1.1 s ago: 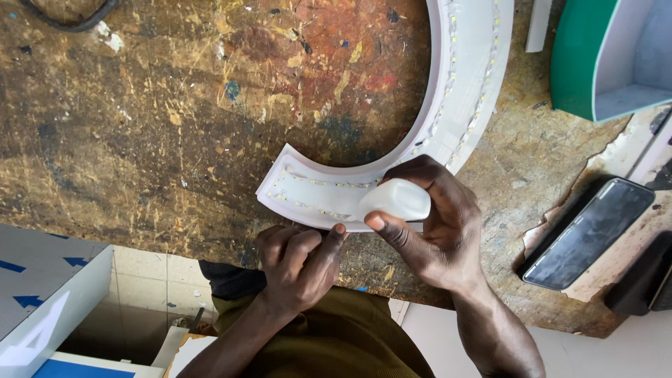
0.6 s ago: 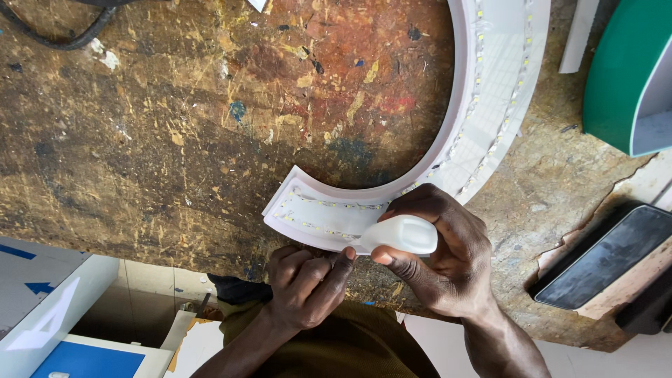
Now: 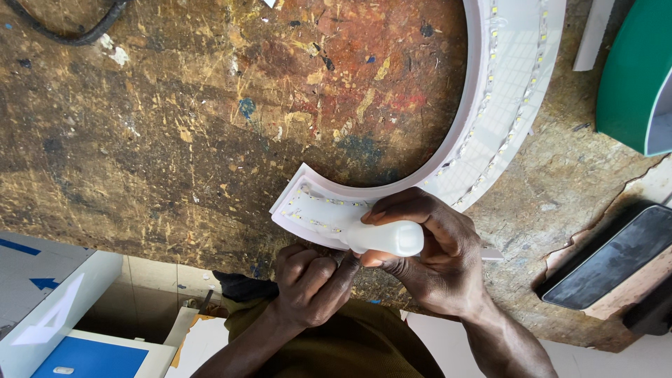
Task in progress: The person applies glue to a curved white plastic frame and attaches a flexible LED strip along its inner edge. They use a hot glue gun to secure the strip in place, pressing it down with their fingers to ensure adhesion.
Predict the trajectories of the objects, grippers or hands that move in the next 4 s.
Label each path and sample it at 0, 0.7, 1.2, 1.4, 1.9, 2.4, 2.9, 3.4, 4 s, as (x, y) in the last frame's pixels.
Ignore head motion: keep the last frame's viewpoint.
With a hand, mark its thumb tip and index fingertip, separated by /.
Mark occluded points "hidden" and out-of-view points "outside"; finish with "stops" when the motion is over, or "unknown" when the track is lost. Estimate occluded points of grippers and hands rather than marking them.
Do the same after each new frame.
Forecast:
small white glue bottle: (385, 238) (442, 218) (331, 161) stops
thin flexible white plastic strip: (344, 248) (378, 252) (372, 271) (375, 274) (366, 268) (363, 266) stops
left hand: (344, 261)/(355, 251) (353, 253)/(355, 252) (351, 268)/(350, 272) (352, 263)/(350, 267) (237, 233)/(256, 235) (272, 240)/(294, 246) (272, 238)/(295, 246) (276, 240)/(294, 247) (280, 244)/(295, 251)
right hand: (360, 256)/(377, 222) (416, 247)/(466, 193) (368, 220)/(407, 177) (381, 278)/(380, 264) (393, 268)/(374, 271) stops

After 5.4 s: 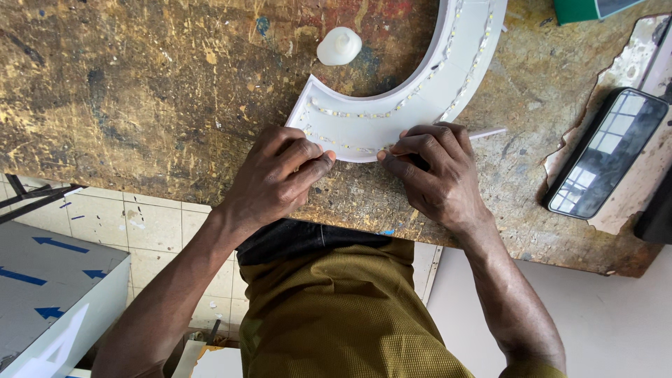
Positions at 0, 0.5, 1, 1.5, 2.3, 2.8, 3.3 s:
left hand: (321, 162)/(327, 168) (317, 166)/(329, 165) (320, 175)/(332, 160) (326, 195)/(355, 173) (314, 142)/(341, 137) (307, 147)/(315, 135) (322, 159)/(336, 159)
right hand: (401, 152)/(385, 163) (399, 155)/(383, 162) (400, 156)/(382, 163) (396, 168)/(389, 174) stops

